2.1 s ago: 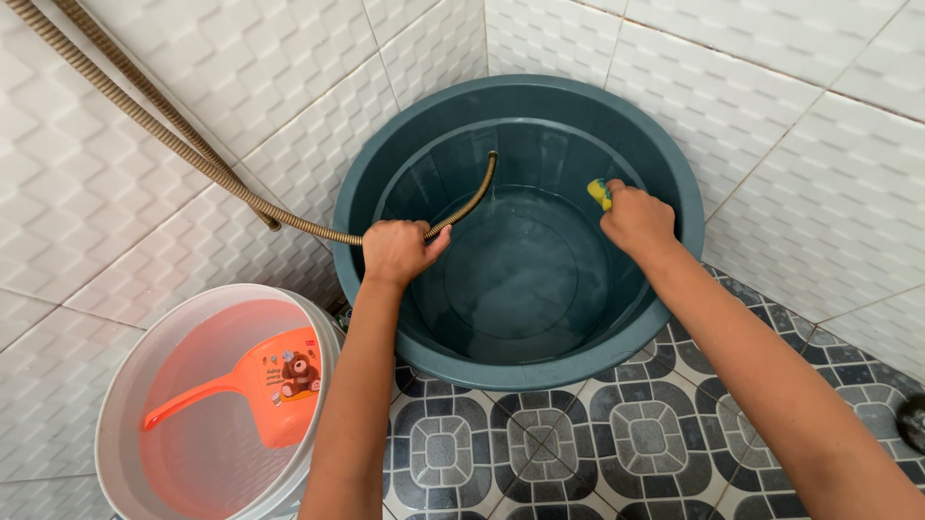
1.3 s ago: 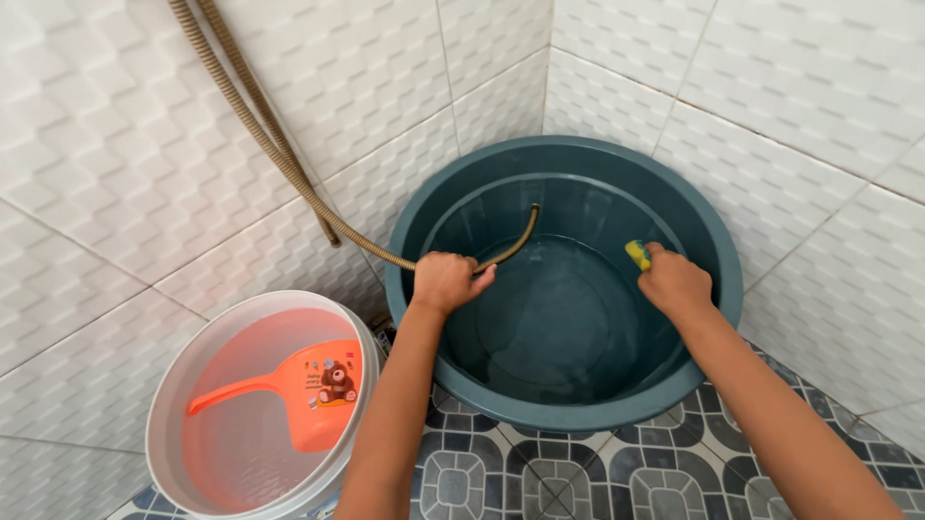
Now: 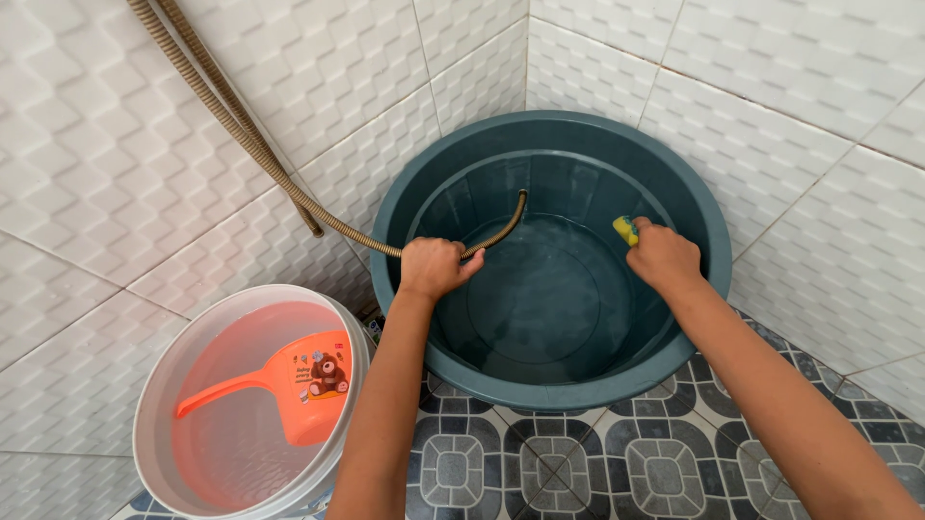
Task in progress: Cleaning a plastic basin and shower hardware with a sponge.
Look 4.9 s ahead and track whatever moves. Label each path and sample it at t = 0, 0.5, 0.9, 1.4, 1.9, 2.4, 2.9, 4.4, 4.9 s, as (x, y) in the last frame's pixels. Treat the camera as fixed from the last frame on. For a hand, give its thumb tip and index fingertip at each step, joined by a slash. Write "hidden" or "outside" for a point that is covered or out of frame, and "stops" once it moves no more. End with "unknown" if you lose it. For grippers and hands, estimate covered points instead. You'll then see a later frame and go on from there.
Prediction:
yellow and green sponge: (626, 228) (626, 230) (610, 219) (495, 222) (526, 224) (563, 199) (533, 226) (529, 225) (524, 241)
long bronze flexible hose: (303, 201) (301, 197) (303, 185) (302, 177) (301, 181) (298, 175) (300, 175) stops
left hand: (482, 253)/(453, 264) (483, 253)/(455, 264) (488, 253)/(459, 263) (505, 252)/(495, 255) (512, 252)/(498, 252) (516, 253)/(503, 251) (514, 255)/(501, 252) (519, 258)/(506, 257) (518, 261)/(504, 261)
right hand: (642, 247)/(635, 220) (643, 248)/(637, 221) (631, 242)/(620, 209) (527, 255)/(488, 216) (562, 255)/(525, 210) (580, 228)/(562, 182) (564, 261)/(532, 210) (571, 259)/(523, 224) (564, 269)/(519, 233)

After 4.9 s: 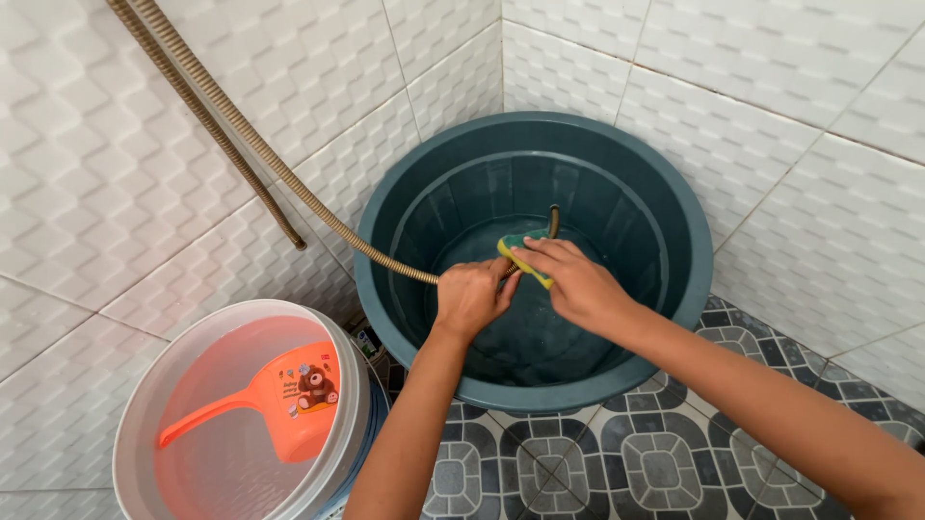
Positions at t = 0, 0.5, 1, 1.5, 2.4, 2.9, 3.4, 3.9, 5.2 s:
yellow and green sponge: (523, 253) (540, 276) (555, 216) (594, 191) (595, 193) (569, 260) (620, 225) (631, 219) (609, 255)
long bronze flexible hose: (303, 194) (338, 192) (379, 154) (414, 142) (412, 143) (391, 177) (465, 145) (460, 138) (378, 146)
left hand: (518, 272)/(504, 273) (510, 285)/(510, 272) (486, 252)/(483, 236) (483, 251)/(481, 240) (483, 252)/(481, 242) (468, 230)/(453, 191) (477, 237)/(468, 200) (478, 236)/(465, 202) (380, 168)/(409, 183)
right hand: (564, 278)/(518, 245) (553, 290)/(519, 268) (556, 220)/(545, 201) (592, 192)/(591, 170) (594, 196)/(592, 174) (565, 264)/(556, 245) (621, 229)/(610, 207) (636, 226)/(623, 204) (627, 260)/(593, 241)

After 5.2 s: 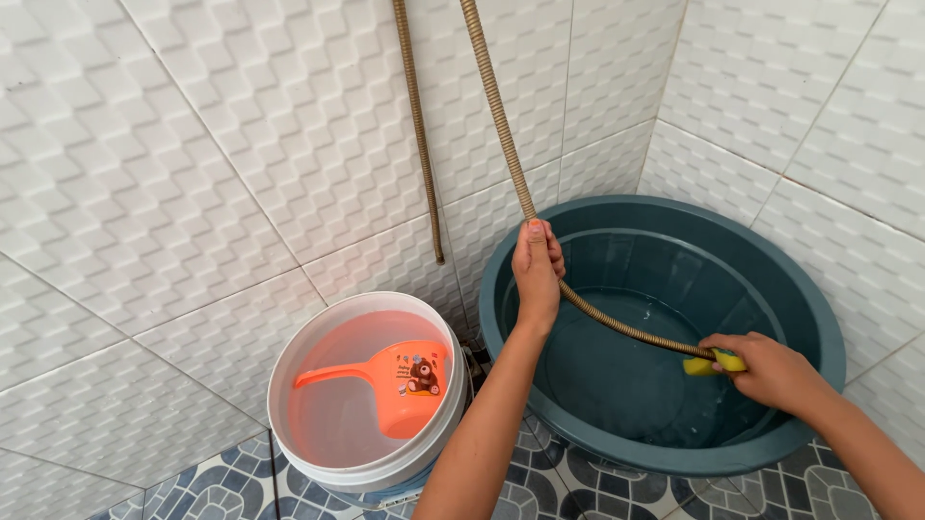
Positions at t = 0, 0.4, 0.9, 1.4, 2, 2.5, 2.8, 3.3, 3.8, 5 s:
yellow and green sponge: (714, 363) (712, 366) (707, 368) (648, 375) (611, 348) (609, 346) (604, 346) (588, 336) (606, 271) (593, 305)
long bronze flexible hose: (526, 205) (526, 208) (520, 209) (494, 212) (469, 208) (477, 186) (476, 205) (462, 217) (460, 174) (490, 166)
left hand: (531, 222)/(550, 241) (530, 224)/(549, 241) (523, 223)/(542, 238) (479, 164)/(500, 170) (448, 128)/(450, 133) unknown
right hand: (733, 373)/(699, 343) (731, 376)/(698, 347) (718, 375)/(692, 350) (652, 382)/(636, 357) (623, 358)/(601, 330) (611, 351)/(602, 328) (607, 353)/(598, 330) (593, 340)/(585, 314) (608, 274)/(604, 249) (590, 310)/(588, 282)

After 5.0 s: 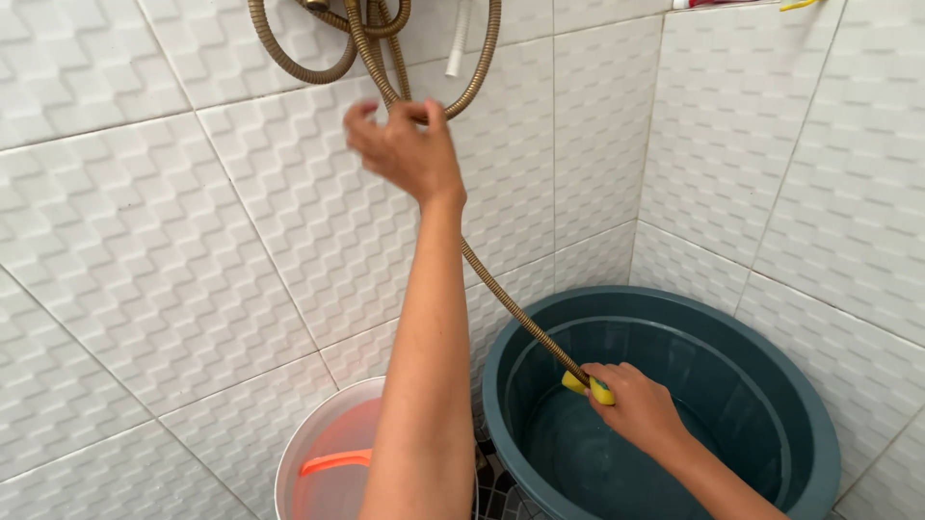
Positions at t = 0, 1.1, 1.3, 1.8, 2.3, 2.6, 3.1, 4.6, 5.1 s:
yellow and green sponge: (588, 387) (652, 374) (679, 398) (662, 395) (691, 417) (796, 406) (826, 456) (828, 470) (806, 391)
long bronze flexible hose: (477, 266) (495, 281) (495, 289) (503, 287) (507, 288) (474, 302) stops
left hand: (430, 109)/(411, 119) (568, 351)/(583, 361) (556, 352)/(571, 360) (572, 365)/(580, 365) (578, 364)/(591, 368) (625, 425)/(601, 430) outside outside outside
right hand: (586, 392)/(582, 364) (648, 381)/(643, 357) (674, 397)/(671, 377) (661, 403)/(655, 375) (727, 450)/(685, 399) (818, 450)/(787, 392) (797, 475)/(804, 433) (803, 493)/(834, 449) (811, 410)/(829, 380)

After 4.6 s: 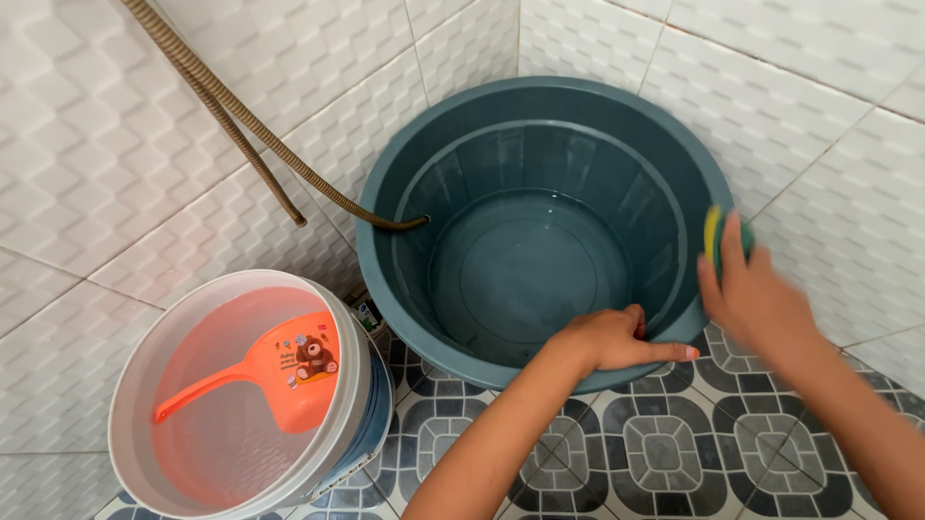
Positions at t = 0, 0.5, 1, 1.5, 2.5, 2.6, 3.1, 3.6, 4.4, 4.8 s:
yellow and green sponge: (726, 238) (708, 155) (738, 301) (693, 149) (692, 147) (699, 166) (719, 231) hidden hidden (674, 312)
left hand: (689, 363)/(634, 343) (690, 336)/(648, 341) (648, 341)/(626, 351) (642, 336)/(615, 347) (637, 334)/(613, 347) (635, 335)/(611, 348) (636, 341)/(613, 351) (637, 338)/(613, 351) (634, 337)/(616, 346) (618, 341)/(612, 343)
right hand: (700, 267)/(733, 215) (710, 175)/(731, 138) (719, 326)/(740, 270) (695, 169)/(701, 130) (675, 171)/(680, 128) (683, 193)/(690, 147) (707, 266)/(693, 243) (688, 281)/(701, 278) (687, 253)/(700, 250) (686, 305)/(679, 298)

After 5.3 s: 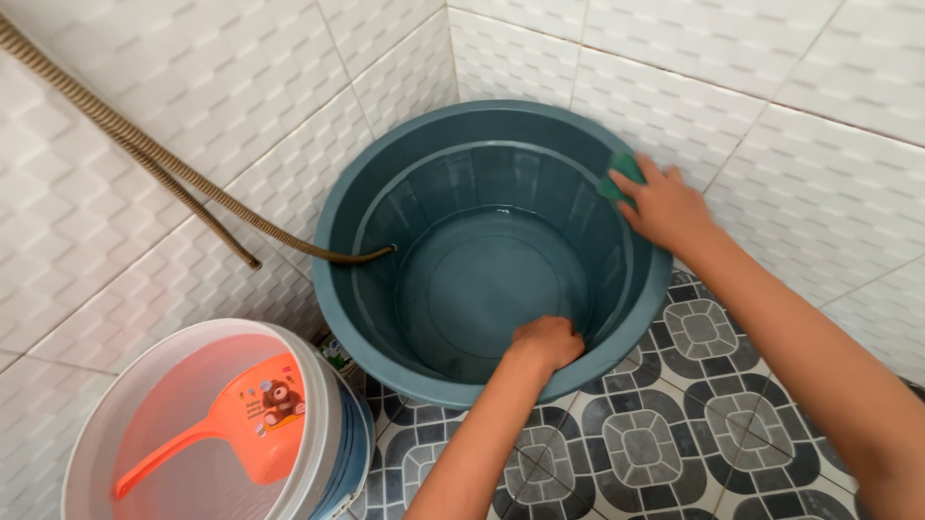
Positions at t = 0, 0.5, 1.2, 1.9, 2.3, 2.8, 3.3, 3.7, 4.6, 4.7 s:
yellow and green sponge: (622, 176) (627, 154) (366, 162) (387, 354) (339, 324) (355, 347) (385, 372) (353, 320) (383, 352) (382, 346)
left hand: (571, 337)/(567, 341) (333, 252)/(305, 270) (316, 242)/(334, 260) (330, 240)/(355, 246) (313, 238)/(350, 246) (304, 239)/(351, 241) (301, 240)/(352, 236) (300, 235)/(346, 236) (372, 263)/(337, 260) (376, 269)/(337, 265)
right hand: (621, 209)/(611, 173) (621, 179)/(624, 142) (378, 173)/(369, 147) (406, 379)/(375, 339) (364, 354)/(329, 322) (375, 373)/(339, 342) (411, 406)/(362, 373) (370, 332)/(352, 295) (409, 376)/(383, 334) (392, 370)/(374, 327)

